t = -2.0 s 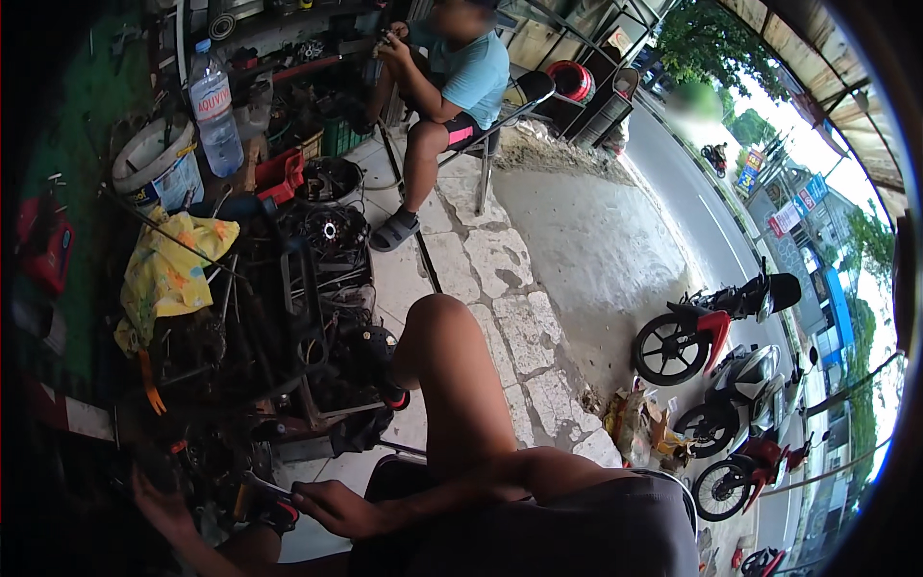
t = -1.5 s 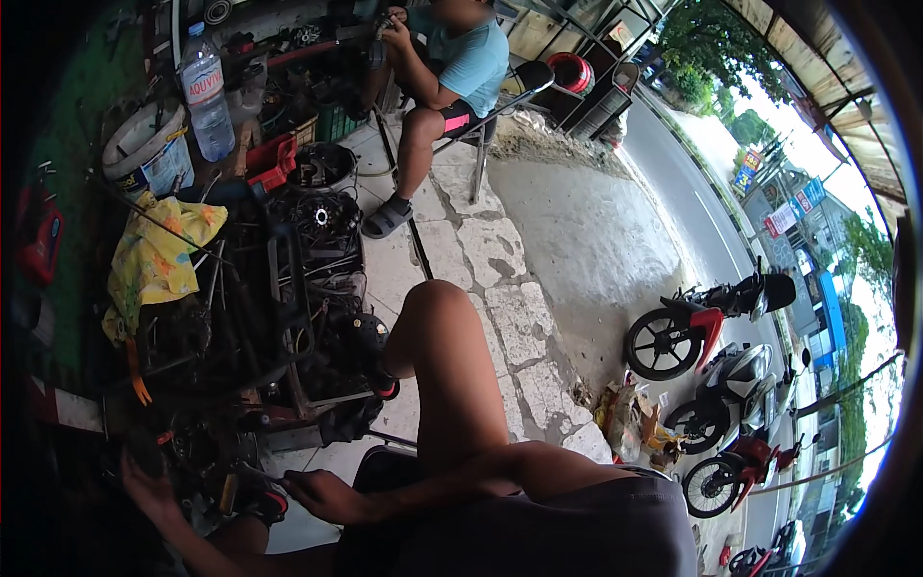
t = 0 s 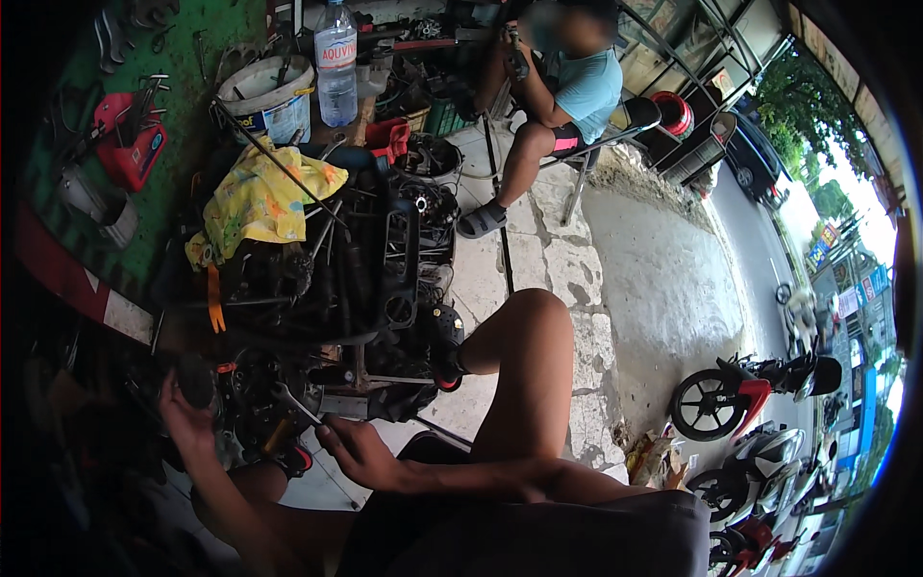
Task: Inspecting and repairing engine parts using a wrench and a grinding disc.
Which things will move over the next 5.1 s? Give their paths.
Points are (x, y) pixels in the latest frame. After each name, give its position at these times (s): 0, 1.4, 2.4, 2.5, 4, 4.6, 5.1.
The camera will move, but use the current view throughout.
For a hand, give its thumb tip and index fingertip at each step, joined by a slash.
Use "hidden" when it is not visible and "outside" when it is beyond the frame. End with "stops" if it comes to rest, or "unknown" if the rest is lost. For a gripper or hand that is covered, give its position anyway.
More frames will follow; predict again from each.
dark round grinding disc: (195, 381) (192, 383) (205, 385) (203, 389) (200, 388) (176, 388) (181, 382)
silver open-end wrench: (300, 407) (295, 408) (305, 407) (306, 412) (326, 420) (307, 424) (287, 412)
left hand: (170, 373)/(181, 361) (162, 382)/(173, 366) (178, 379)/(190, 364) (177, 380)/(190, 365) (176, 377)/(192, 364) (155, 385)/(160, 369) (158, 379)/(165, 363)
right hand: (327, 430)/(335, 440) (316, 425)/(318, 430) (328, 424)/(336, 436) (329, 427)/(338, 439) (338, 439)/(343, 450) (332, 440)/(335, 447) (314, 430)/(314, 436)

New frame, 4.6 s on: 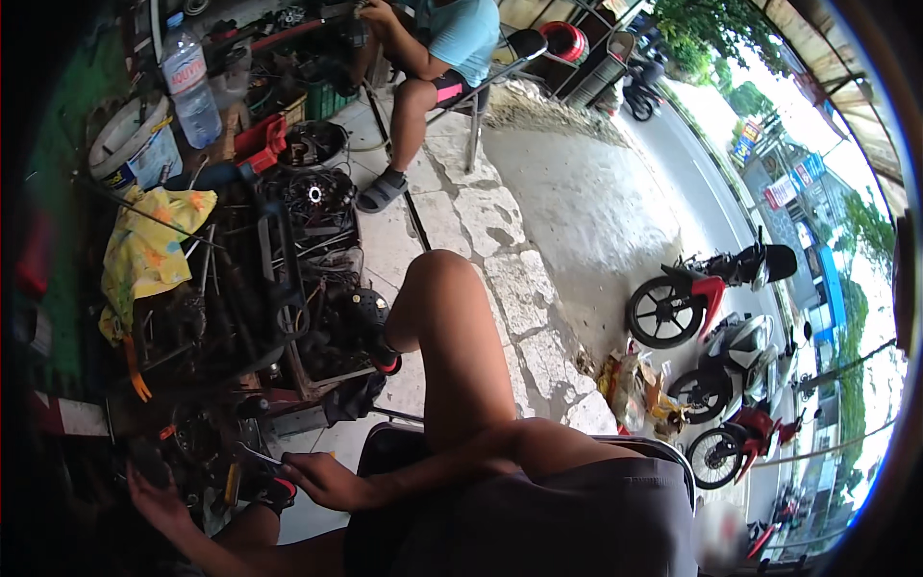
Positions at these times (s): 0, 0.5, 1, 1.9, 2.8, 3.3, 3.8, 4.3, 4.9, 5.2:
silver open-end wrench: (264, 459) (242, 454) (289, 462) (266, 447) (246, 458) (270, 458) (244, 448) (299, 467) (258, 436) (309, 449)
left hand: (131, 470)/(130, 452) (132, 463)/(132, 444) (129, 471)/(127, 455) (131, 468)/(131, 450) (132, 467)/(131, 450) (130, 465)/(129, 447) (136, 471)/(135, 452) (139, 465)/(141, 446) (139, 457)/(145, 436) (137, 458)/(143, 439)
right hand: (291, 467)/(298, 472) (271, 463)/(276, 468) (311, 470)/(318, 475) (288, 463)/(293, 466) (274, 469)/(274, 467) (293, 468)/(296, 470) (272, 462)/(276, 463) (316, 472)/(326, 479) (282, 448)/(299, 461) (325, 457)/(341, 472)

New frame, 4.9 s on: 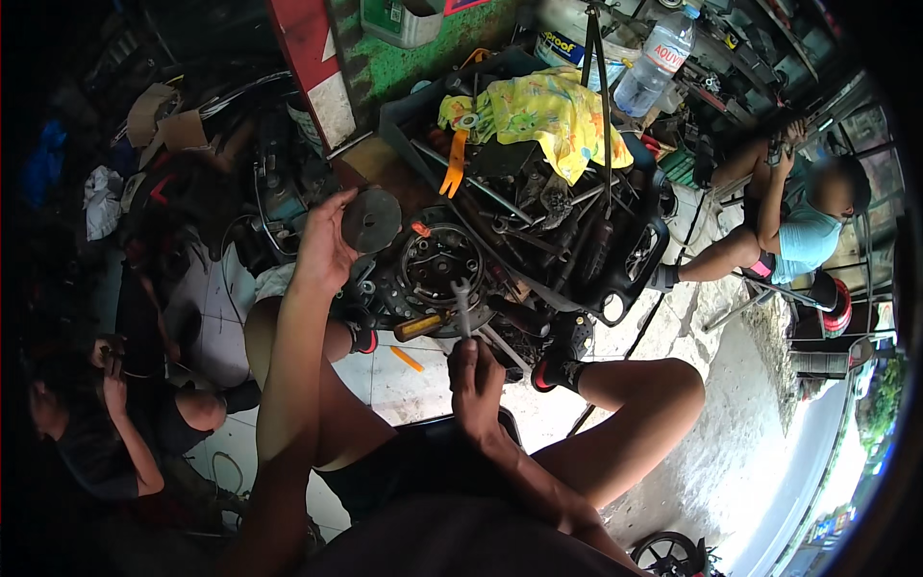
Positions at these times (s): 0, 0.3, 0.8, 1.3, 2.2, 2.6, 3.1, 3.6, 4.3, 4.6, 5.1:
silver open-end wrench: (464, 314) (470, 363) (457, 317) (458, 314) (462, 319) (500, 296) (477, 348) (466, 323) (476, 336) (480, 351) (496, 324)
right hand: (472, 346)/(463, 365) (475, 384)/(463, 403) (471, 349)/(464, 368) (472, 348)/(467, 366) (474, 346)/(464, 365) (490, 325)/(472, 342) (475, 366)/(465, 384) (467, 349)/(456, 369) (473, 358)/(461, 377) (477, 371)/(470, 390) (489, 345)/(479, 367)

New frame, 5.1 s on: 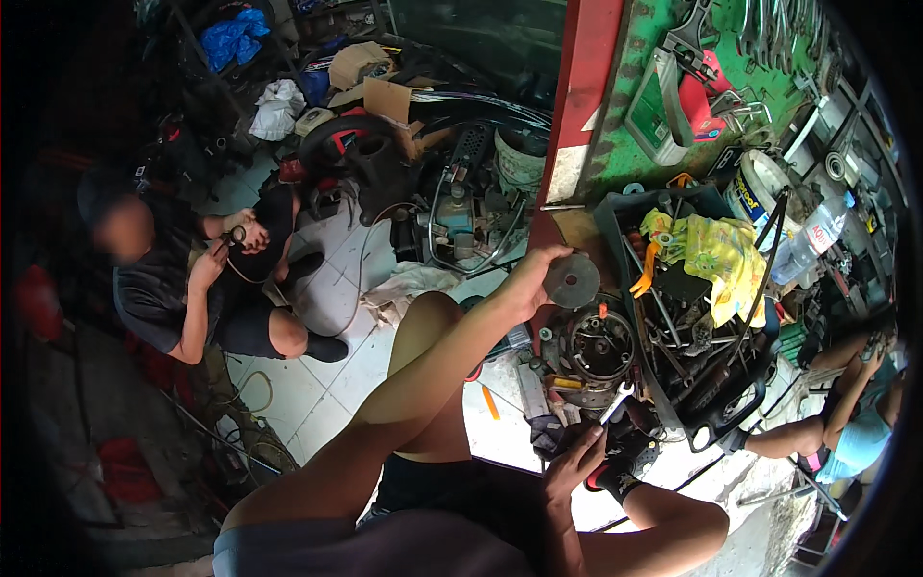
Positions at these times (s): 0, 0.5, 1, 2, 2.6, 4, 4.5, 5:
dark round grinding disc: (573, 280) (568, 278) (570, 281) (553, 272) (525, 235) hidden (529, 237) (528, 235)
silver open-end wrench: (611, 408) (585, 409) (610, 398) (581, 398) (568, 391) (580, 377) (622, 357) (608, 362)
left hand: (566, 246)/(583, 253) (562, 246)/(579, 254) (566, 249)/(582, 257) (539, 238)/(558, 242) (516, 206)/(527, 205) unknown
right hand: (599, 422)/(579, 436) (581, 427)/(565, 446) (598, 421)/(579, 434) (567, 417)/(553, 427) (563, 414)/(555, 407) (572, 408)/(563, 404) (611, 398)/(604, 394) (594, 396)/(583, 389)

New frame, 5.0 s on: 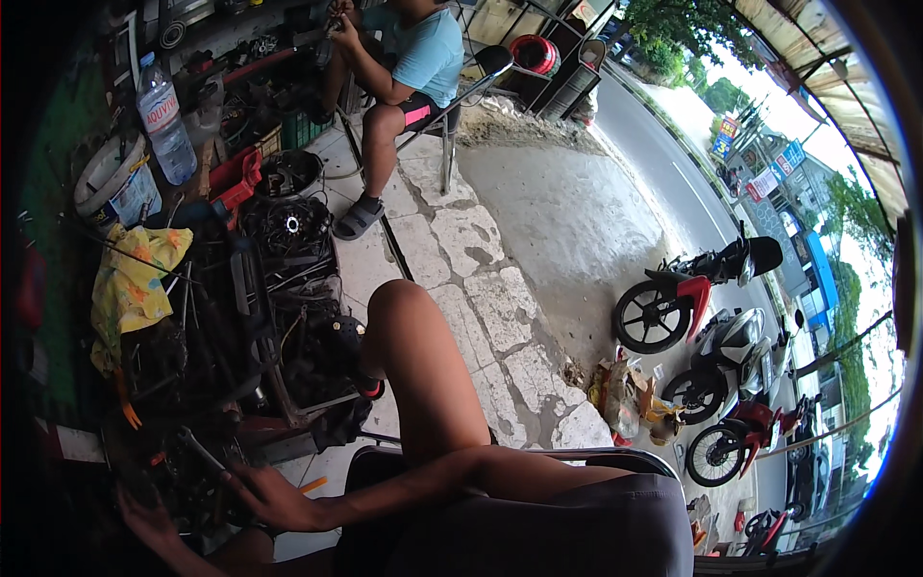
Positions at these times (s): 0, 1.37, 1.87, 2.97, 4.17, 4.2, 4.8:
silver open-end wrench: (206, 454) (142, 499) (252, 494) (249, 480) (270, 490) (271, 489) (262, 480)
left hand: (121, 489)/(121, 472) (124, 499)/(124, 485) (118, 505)/(117, 489) (107, 471)/(109, 456) (121, 495)/(120, 477) (121, 495)/(121, 476) (126, 473)/(131, 453)
right hand: (236, 474)/(238, 475) (198, 508)/(201, 509) (276, 504)/(280, 507) (272, 492)/(280, 498) (293, 499)/(301, 502) (293, 500)/(300, 503) (279, 489)/(297, 503)

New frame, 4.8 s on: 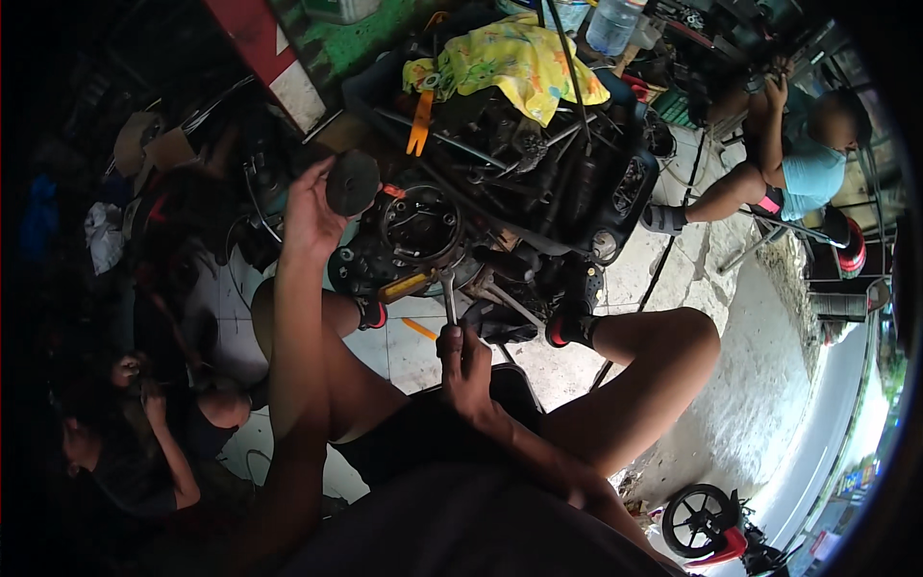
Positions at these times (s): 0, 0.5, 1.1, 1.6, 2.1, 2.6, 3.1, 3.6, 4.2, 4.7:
silver open-end wrench: (450, 301) (476, 304) (492, 295) (495, 291) (516, 279) (503, 269) (505, 267) (482, 263) (494, 263) (525, 231)
left hand: (327, 158)/(355, 152) (322, 161)/(352, 156) (326, 158)/(353, 152) (334, 154)/(356, 150) (345, 161)/(363, 161) (330, 173)/(348, 172) (338, 171)/(357, 166) stops
right hand: (458, 325)/(449, 346) (475, 330)/(466, 351) (483, 315)/(473, 335) (489, 321)/(482, 341) (502, 312)/(492, 313) (493, 304)/(496, 295) (500, 302)/(496, 296) (490, 292)/(490, 280) (489, 290)/(482, 285) (499, 266)/(493, 259)

